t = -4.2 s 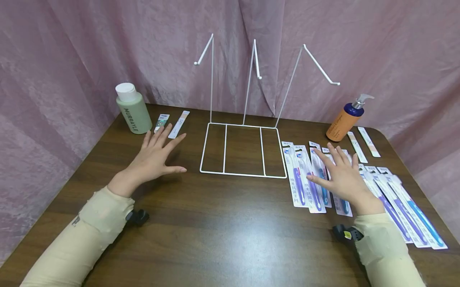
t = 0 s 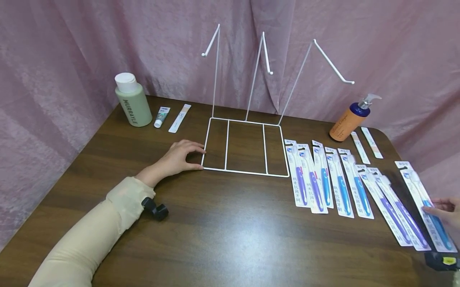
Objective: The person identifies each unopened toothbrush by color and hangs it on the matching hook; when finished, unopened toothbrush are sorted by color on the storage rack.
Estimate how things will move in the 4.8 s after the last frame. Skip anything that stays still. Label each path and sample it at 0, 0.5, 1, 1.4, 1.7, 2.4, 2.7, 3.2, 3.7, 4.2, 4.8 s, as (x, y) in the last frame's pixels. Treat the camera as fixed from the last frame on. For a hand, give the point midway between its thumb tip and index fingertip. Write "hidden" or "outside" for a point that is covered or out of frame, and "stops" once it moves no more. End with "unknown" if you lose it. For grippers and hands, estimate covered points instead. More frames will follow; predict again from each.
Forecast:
blue toothbrush in blister pack: hidden (433, 176) (429, 150) (406, 130) (382, 124) (347, 125) (336, 123) (323, 110) (315, 100) (311, 92) (308, 87)

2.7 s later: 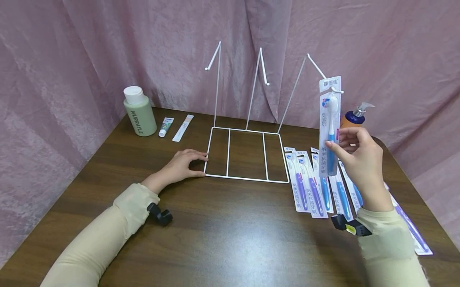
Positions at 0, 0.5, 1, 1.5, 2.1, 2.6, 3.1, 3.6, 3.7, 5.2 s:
blue toothbrush in blister pack: (329, 128) (317, 116) (309, 108) (305, 100) (302, 96) (299, 92) stops
right hand: (330, 137) (317, 125) (308, 117) (304, 109) (301, 104) (303, 103) (315, 107) (340, 119) (344, 121) (393, 187)

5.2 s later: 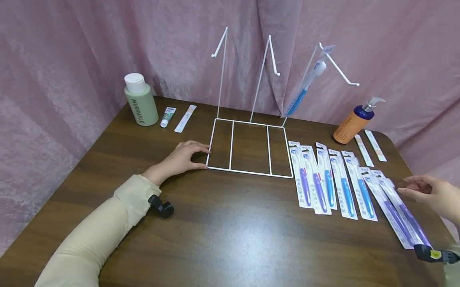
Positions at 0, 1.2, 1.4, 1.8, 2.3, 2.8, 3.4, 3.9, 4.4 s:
purple toothbrush in blister pack: (402, 209) (402, 208) (402, 208) (406, 209) (416, 201) (413, 174) (391, 143) (366, 123) (351, 116)

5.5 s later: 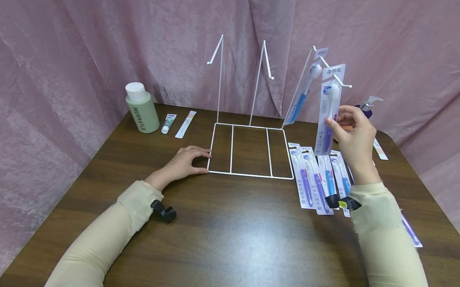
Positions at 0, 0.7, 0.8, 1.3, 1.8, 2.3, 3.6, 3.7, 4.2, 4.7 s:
purple toothbrush in blister pack: (329, 111) (316, 99) (315, 97) (310, 92) (308, 90) stops
right hand: (329, 115) (317, 100) (316, 99) (309, 96) (311, 95) (321, 97) (370, 146) (375, 152) (385, 173) (385, 191)

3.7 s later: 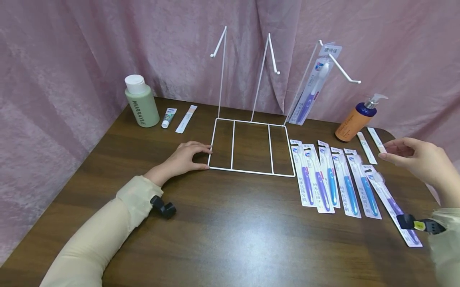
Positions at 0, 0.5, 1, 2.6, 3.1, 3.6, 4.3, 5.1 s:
purple toothbrush in blister pack: (391, 205) (391, 205) (391, 205) hidden hidden (412, 190) (394, 154) (363, 115)
right hand: (379, 152) (388, 173) (387, 191) unknown

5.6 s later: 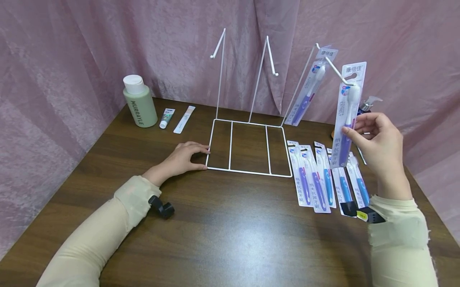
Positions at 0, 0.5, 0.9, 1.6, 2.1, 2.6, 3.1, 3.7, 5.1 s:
purple toothbrush in blister pack: (347, 116) (334, 117) (328, 113) (319, 100) (313, 93) stops
right hand: (345, 125) (334, 126) (327, 121) (315, 108) (309, 101) (310, 100) (324, 104) (342, 116) (364, 173)

